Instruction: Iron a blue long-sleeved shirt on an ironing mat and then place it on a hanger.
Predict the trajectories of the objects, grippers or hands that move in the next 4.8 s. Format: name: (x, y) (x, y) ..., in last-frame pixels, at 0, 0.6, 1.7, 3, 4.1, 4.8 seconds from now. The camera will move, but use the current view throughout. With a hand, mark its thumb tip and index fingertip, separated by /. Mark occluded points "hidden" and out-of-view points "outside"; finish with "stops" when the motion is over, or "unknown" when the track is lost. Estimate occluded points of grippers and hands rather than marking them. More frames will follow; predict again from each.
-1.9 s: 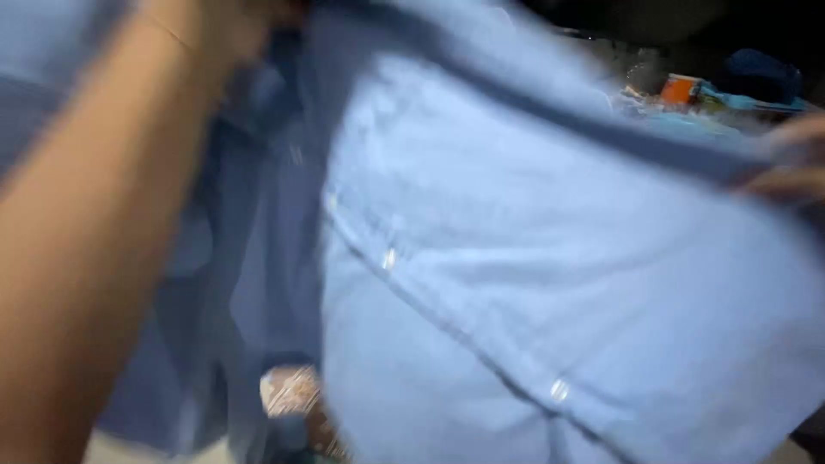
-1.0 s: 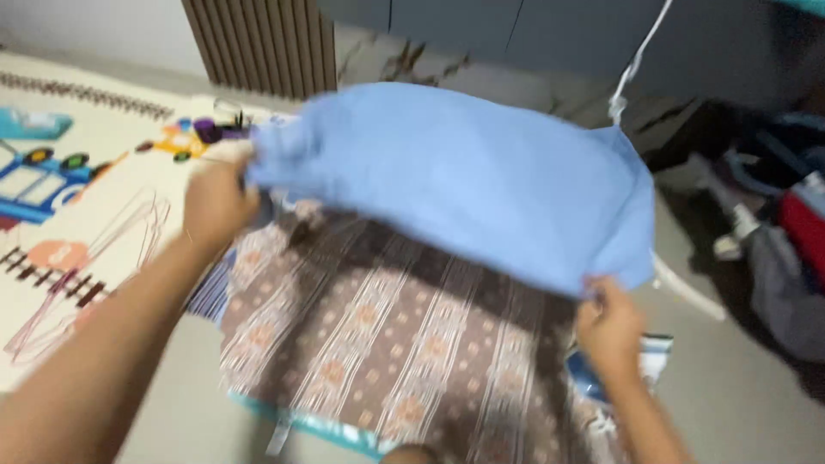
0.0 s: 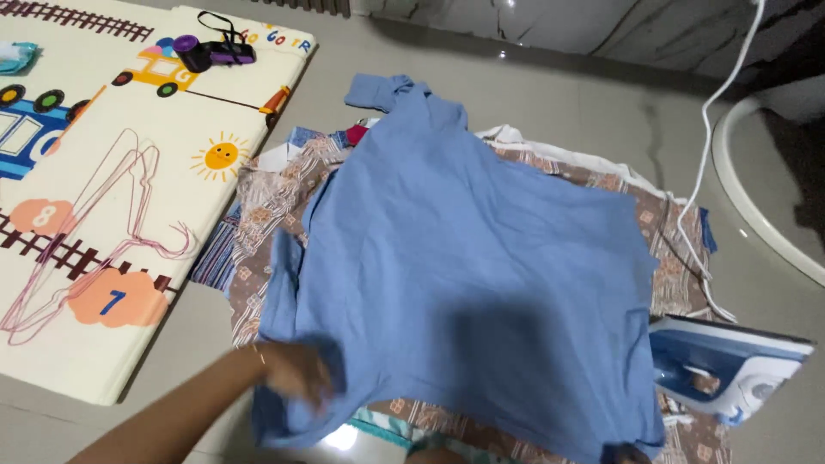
blue long-sleeved shirt: (464, 277) (450, 229) (462, 244) (471, 274) (463, 250) (474, 255)
left hand: (317, 389)/(329, 379) (323, 216)/(325, 223) (441, 190)/(436, 169) (402, 237)/(396, 236) (408, 186)/(400, 182) (466, 364)/(454, 309)

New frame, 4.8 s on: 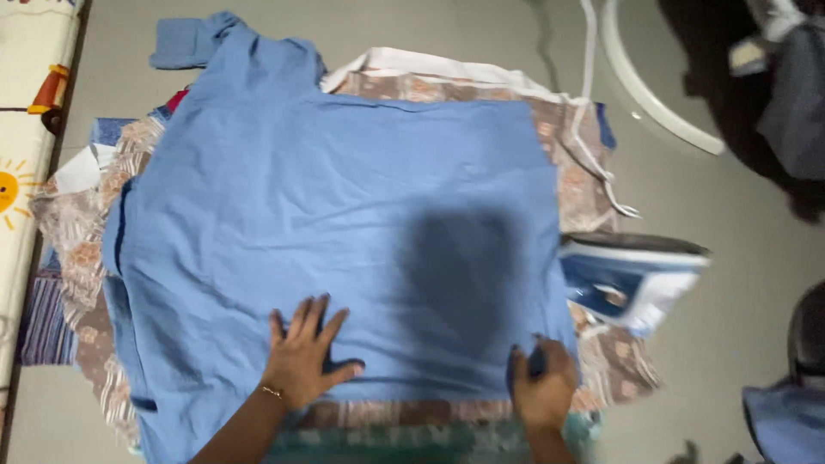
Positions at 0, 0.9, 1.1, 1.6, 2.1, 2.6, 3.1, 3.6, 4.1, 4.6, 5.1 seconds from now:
blue long-sleeved shirt: (342, 245) (346, 259) (354, 245) (331, 220) (343, 242) (340, 239) (340, 239) (340, 239) (348, 237) (352, 202) (404, 196)
blue and white steam iron: (629, 280) (629, 280) (629, 280) (629, 280) (629, 280) (630, 259) (755, 290) (732, 270) stops
left hand: (359, 366)/(338, 307) (331, 360)/(329, 345) (328, 300)/(327, 271) (207, 243)/(179, 207) (251, 283)/(221, 248) (398, 335)/(356, 281) (395, 335)/(355, 281) (396, 334)/(355, 279) (411, 349)/(384, 292) (444, 175)/(441, 160) (469, 111)/(461, 115)
right hand: (515, 352)/(541, 336) (512, 353)/(537, 337) (380, 312)/(381, 289) (378, 204)/(397, 173) (526, 337)/(533, 323) (611, 294)/(617, 289) (737, 320)/(757, 312) (732, 328)/(775, 336) (572, 348)/(581, 349) (564, 234)/(563, 247) (568, 238)/(569, 253)

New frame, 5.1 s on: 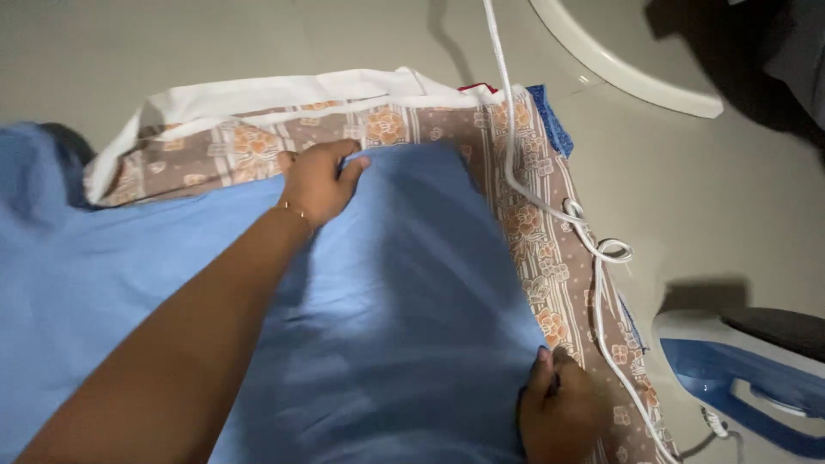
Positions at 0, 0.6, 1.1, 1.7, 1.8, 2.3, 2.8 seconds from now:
blue long-sleeved shirt: (277, 329) (167, 363) (86, 462) outside outside outside outside
left hand: (368, 160)/(360, 164) (324, 266)/(314, 231) outside outside outside outside outside
right hand: (541, 350)/(546, 364) (555, 362)/(566, 374) outside outside outside (514, 430)/(525, 430) outside/(435, 451)

